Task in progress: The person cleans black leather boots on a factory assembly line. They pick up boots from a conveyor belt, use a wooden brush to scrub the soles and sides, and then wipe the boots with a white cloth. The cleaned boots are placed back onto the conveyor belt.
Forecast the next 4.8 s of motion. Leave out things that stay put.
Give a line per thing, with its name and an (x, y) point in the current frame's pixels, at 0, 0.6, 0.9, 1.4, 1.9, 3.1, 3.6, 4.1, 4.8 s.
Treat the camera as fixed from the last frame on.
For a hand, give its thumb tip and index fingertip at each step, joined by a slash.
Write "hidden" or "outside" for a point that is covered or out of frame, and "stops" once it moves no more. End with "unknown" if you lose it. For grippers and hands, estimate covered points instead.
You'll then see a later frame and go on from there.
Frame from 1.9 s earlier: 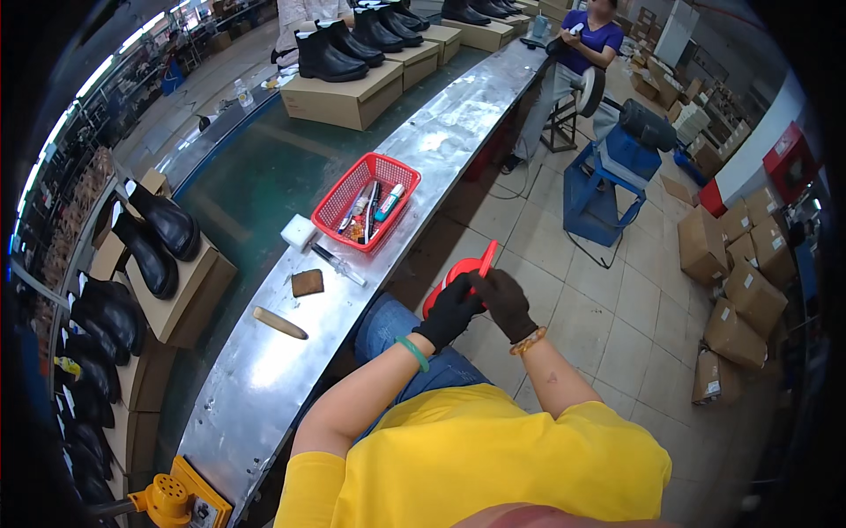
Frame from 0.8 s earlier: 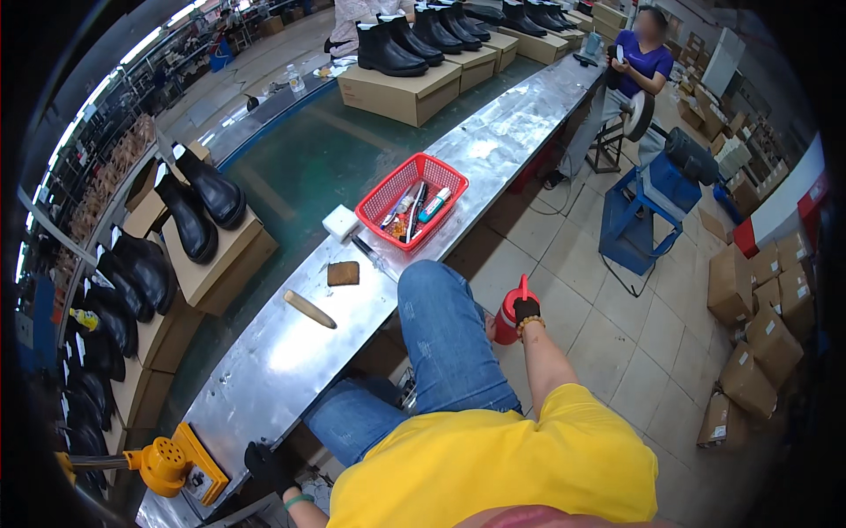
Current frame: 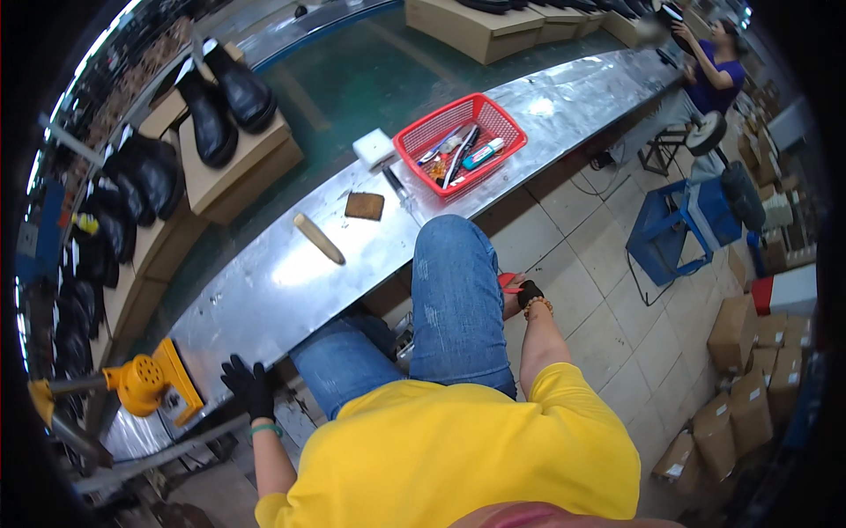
left hand: (258, 367)/(232, 356) (262, 356)/(233, 348) (264, 352)/(235, 346) (265, 351)/(235, 345) (267, 352)/(238, 346) (271, 352)/(241, 346) (272, 350)/(244, 338) (277, 343)/(251, 324) (154, 208)/(123, 213)
right hand: (522, 294)/(523, 292) (503, 325)/(509, 323) (521, 336)/(528, 331) (525, 327)/(532, 323) (523, 325)/(529, 321) (478, 242)/(477, 239) (358, 249)/(365, 219) (358, 248)/(364, 229) (355, 259)/(359, 243)

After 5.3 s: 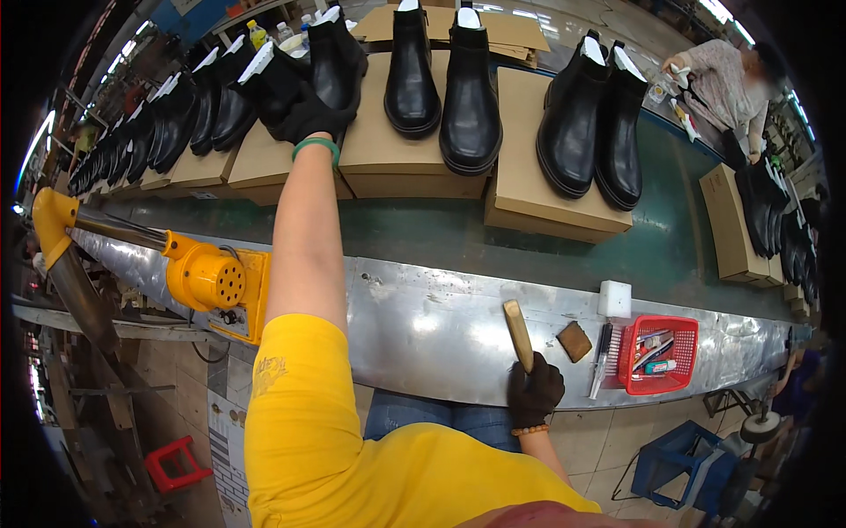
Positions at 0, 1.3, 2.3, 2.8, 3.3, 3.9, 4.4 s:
cardboard shoe box: (416, 143) (463, 157) (643, 185) stops
left hand: (355, 104)/(298, 84) (424, 118)/(419, 104) (478, 238)/(487, 217) (264, 92)/(245, 86) (274, 85)/(258, 76) (269, 77)/(262, 62) (278, 77)/(267, 65)

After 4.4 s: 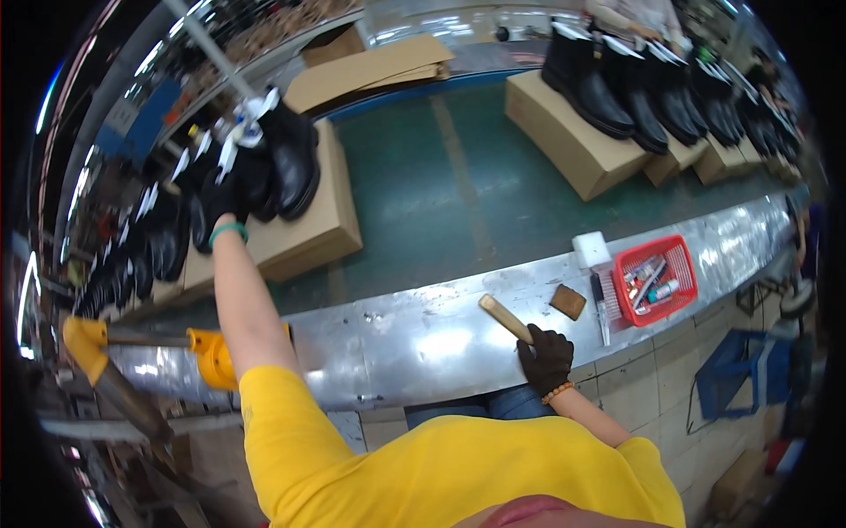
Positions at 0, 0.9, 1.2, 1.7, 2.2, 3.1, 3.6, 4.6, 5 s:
wooden stick tool: (508, 321) (498, 327) (504, 341) (504, 341) hidden hidden (503, 310) (517, 317) (512, 311)
black leather ankle boot: (245, 178) (234, 270) (295, 374) (436, 337) (440, 345) (389, 383) (296, 456) (254, 460) (349, 403)
left hand: (233, 177)/(220, 169) (218, 272)/(202, 269) (272, 362)/(259, 347) (474, 360)/(464, 306) (365, 348)/(367, 302) (301, 383)/(322, 348) (245, 465)/(250, 439) (228, 458)/(209, 448) (270, 393)/(283, 356)
right hand: (522, 344)/(532, 328) (522, 344)/(530, 327) (521, 344)/(534, 320) (464, 359)/(457, 324) (467, 380)/(461, 356) (474, 375)/(459, 335) (509, 322)/(508, 296) (527, 326)/(514, 299) (502, 312)/(508, 297)

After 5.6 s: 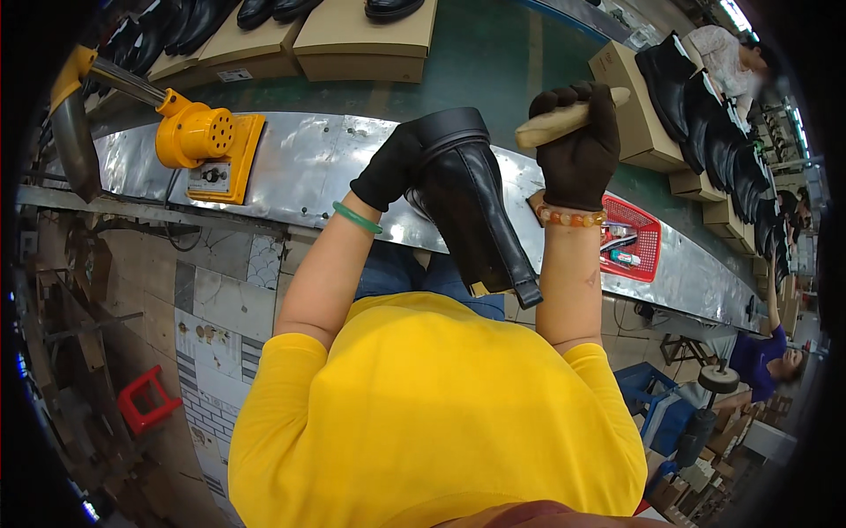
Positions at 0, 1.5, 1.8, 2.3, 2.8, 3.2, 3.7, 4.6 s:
wooden stick tool: (568, 117) (534, 112) (558, 110) (549, 100) (485, 213) (514, 202) (538, 190) (523, 133)
black leather ankle boot: (469, 201) (472, 195) (489, 198) (480, 186) (363, 165) (390, 166) (423, 167) (443, 153)
left hand: (416, 139)/(454, 122) (436, 121)/(463, 121) (471, 122)/(489, 124) (450, 108)/(471, 106) (337, 148)/(365, 133) (341, 138)/(370, 123) (349, 146)/(377, 135) (428, 188)/(429, 126)
right hand: (614, 94)/(599, 92) (584, 62)/(570, 87) (612, 64)/(590, 89) (592, 51)/(582, 84) (484, 187)/(477, 167) (511, 177)/(512, 161) (528, 166)/(529, 151) (484, 126)/(503, 93)

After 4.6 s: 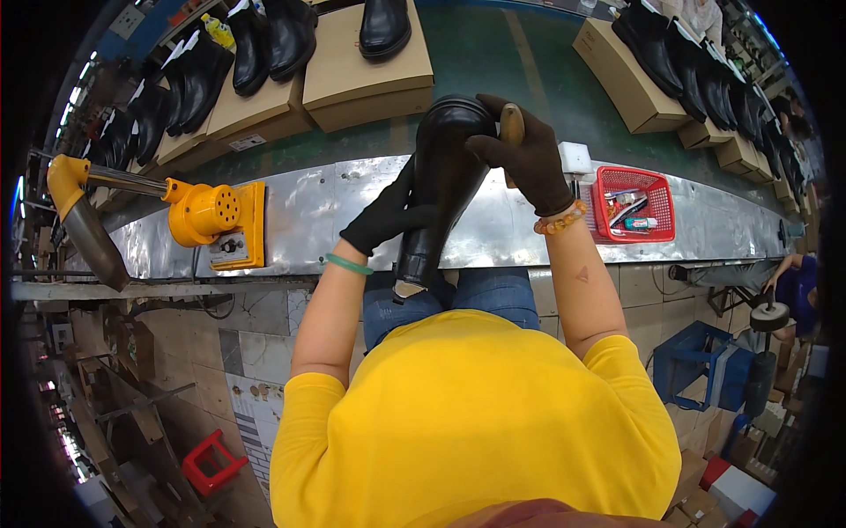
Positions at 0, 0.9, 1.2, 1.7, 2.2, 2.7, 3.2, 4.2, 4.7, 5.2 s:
wooden stick tool: (512, 139) (480, 173) (475, 206) (495, 216) (496, 216) (501, 216) (581, 145) (605, 123) (608, 125) (599, 117)
black leather ankle boot: (443, 178) (407, 178) (373, 192) (314, 245) (209, 318) (203, 318) (431, 182) (505, 199) (508, 198) (499, 196)
left hand: (438, 216)/(424, 153) (404, 189)/(399, 146) (351, 194)/(358, 173) (315, 250)/(298, 223) (216, 303)/(186, 315) (207, 303)/(187, 302) (445, 217)/(413, 136) (510, 229)/(490, 148) (513, 228)/(491, 150) (503, 224)/(485, 148)
right hand: (472, 142)/(482, 103) (450, 160)/(449, 132) (446, 195)/(447, 181) (473, 205)/(474, 189) (475, 201)/(475, 184) (490, 189)/(486, 174) (631, 133)/(604, 107) (677, 118)/(639, 98) (666, 110)/(621, 108) (668, 111)/(623, 97)

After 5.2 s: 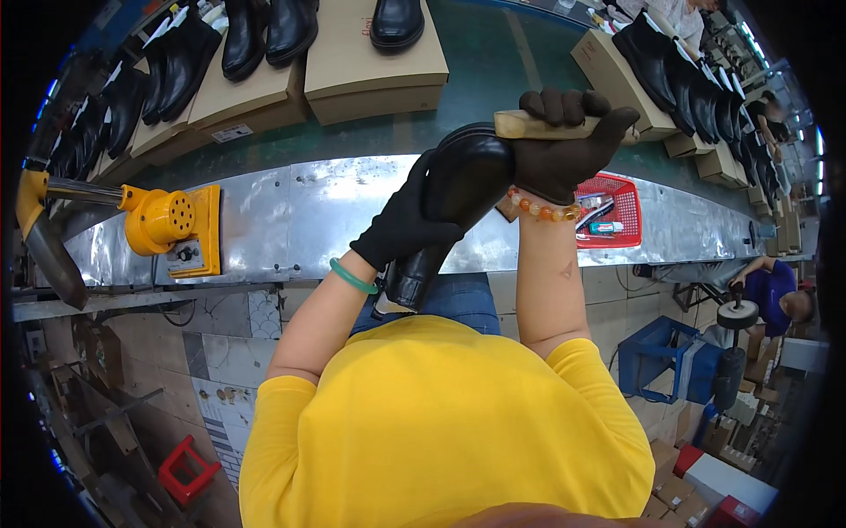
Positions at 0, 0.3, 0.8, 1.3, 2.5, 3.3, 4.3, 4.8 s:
wooden stick tool: (562, 125) (564, 130) (533, 128) (465, 210) (464, 227) (461, 228) (466, 229) (471, 231)
black leather ankle boot: (453, 202) (455, 204) (395, 196) (339, 229) (357, 14) (394, 16) stops
left hand: (456, 232)/(440, 152) (459, 233)/(443, 155) (407, 217)/(373, 141) (267, 174)/(265, 162) (337, 73)/(345, 62) (345, 64)/(321, 47) (301, 39)/(285, 43) (252, 90)/(222, 99)
right hand: (638, 121)/(589, 104) (635, 109)/(581, 113) (601, 104)/(567, 95) (454, 182)/(448, 189) (450, 204)/(449, 212) (445, 209)/(445, 212) (451, 210)/(451, 211) (458, 213)/(457, 214)

